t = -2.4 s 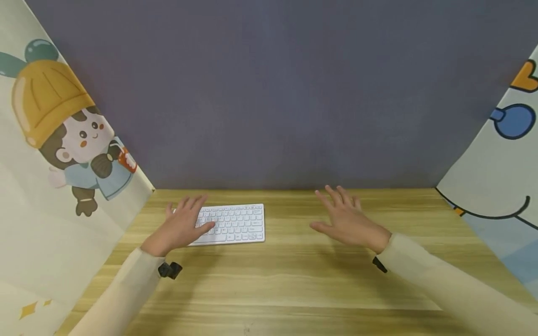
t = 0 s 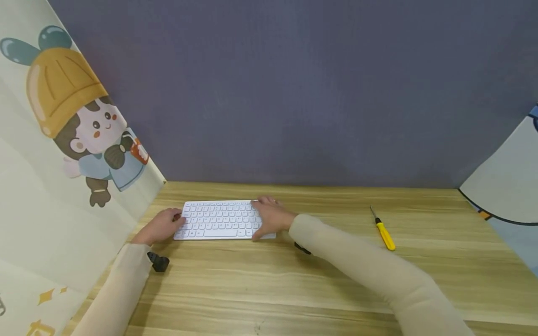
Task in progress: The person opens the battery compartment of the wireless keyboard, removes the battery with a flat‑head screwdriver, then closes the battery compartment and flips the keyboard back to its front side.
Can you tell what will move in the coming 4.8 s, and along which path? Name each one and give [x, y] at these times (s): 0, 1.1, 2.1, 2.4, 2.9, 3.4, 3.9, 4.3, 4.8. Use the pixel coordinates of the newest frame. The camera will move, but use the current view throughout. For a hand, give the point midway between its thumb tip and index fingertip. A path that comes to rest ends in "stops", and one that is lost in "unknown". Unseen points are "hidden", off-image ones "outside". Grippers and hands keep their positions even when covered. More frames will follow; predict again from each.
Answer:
white wireless keyboard: [226, 219] [225, 206] [233, 193] [239, 190] [251, 187] [256, 185] [261, 185] [263, 185] [266, 184]
left hand: [184, 217] [179, 189] [193, 158] [203, 155] [223, 151] [243, 144] [251, 145] [255, 146] [259, 146]
right hand: [253, 221] [246, 215] [252, 207] [252, 202] [258, 195] [258, 190] [259, 182] [260, 172] [263, 164]

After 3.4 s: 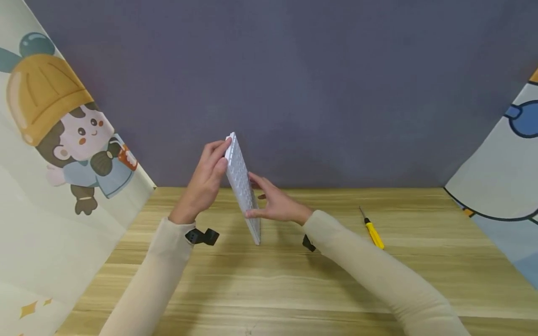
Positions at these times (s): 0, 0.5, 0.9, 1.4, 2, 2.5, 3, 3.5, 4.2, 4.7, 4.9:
white wireless keyboard: [243, 188] [248, 188] [249, 187] [251, 187] [255, 188] [257, 187] [262, 187] [270, 188] [284, 192] [292, 199] [293, 203]
left hand: [229, 148] [237, 148] [241, 149] [245, 150] [249, 154] [251, 163] [257, 177] [265, 186] [274, 201] [273, 212] [272, 214]
right hand: [247, 193] [248, 185] [248, 175] [251, 167] [257, 157] [264, 149] [273, 146] [286, 147] [313, 158] [329, 177] [331, 186]

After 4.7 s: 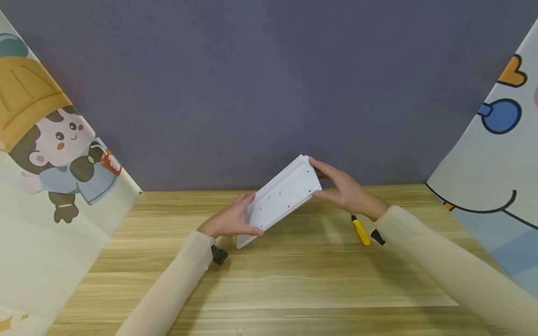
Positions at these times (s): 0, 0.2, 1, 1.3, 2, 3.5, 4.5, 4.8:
white wireless keyboard: [279, 199] [280, 203] [276, 220] [275, 226] [274, 228] stops
left hand: [261, 213] [261, 215] [257, 225] [259, 228] [259, 231] [235, 231] [234, 230] unknown
right hand: [314, 177] [317, 185] [317, 217] [318, 226] [318, 230] [300, 212] stops

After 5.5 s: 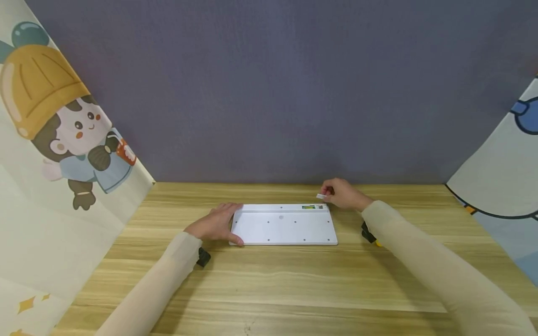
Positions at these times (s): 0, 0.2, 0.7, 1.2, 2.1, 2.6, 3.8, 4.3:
yellow-handled screwdriver: hidden [373, 229] [373, 229] [373, 229] [373, 229] [373, 229] [372, 224] [372, 205]
small white battery cover: [324, 197] [329, 197] [337, 202] [322, 197] stops
right hand: [326, 199] [333, 199] [340, 202] [326, 197] [337, 198] [361, 209] [379, 228] [380, 207]

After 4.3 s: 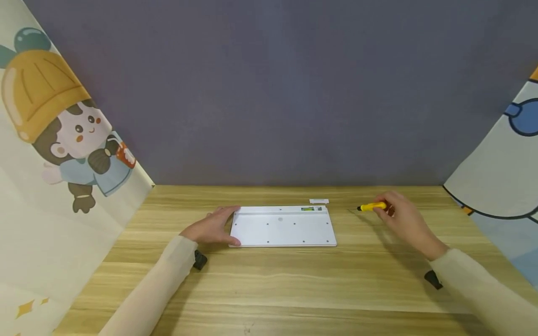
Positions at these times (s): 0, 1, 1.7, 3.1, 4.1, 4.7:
yellow-handled screwdriver: [370, 207] [333, 197] [322, 195] [341, 194] [356, 205] [350, 217]
right hand: [378, 209] [342, 197] [328, 193] [355, 190] [368, 211] [354, 220]

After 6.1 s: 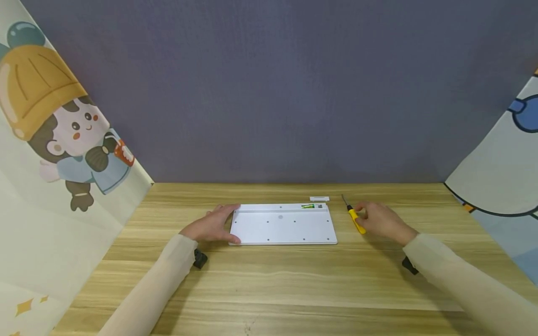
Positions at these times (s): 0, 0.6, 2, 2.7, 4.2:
right hand: [359, 217] [351, 215] [329, 222] stops

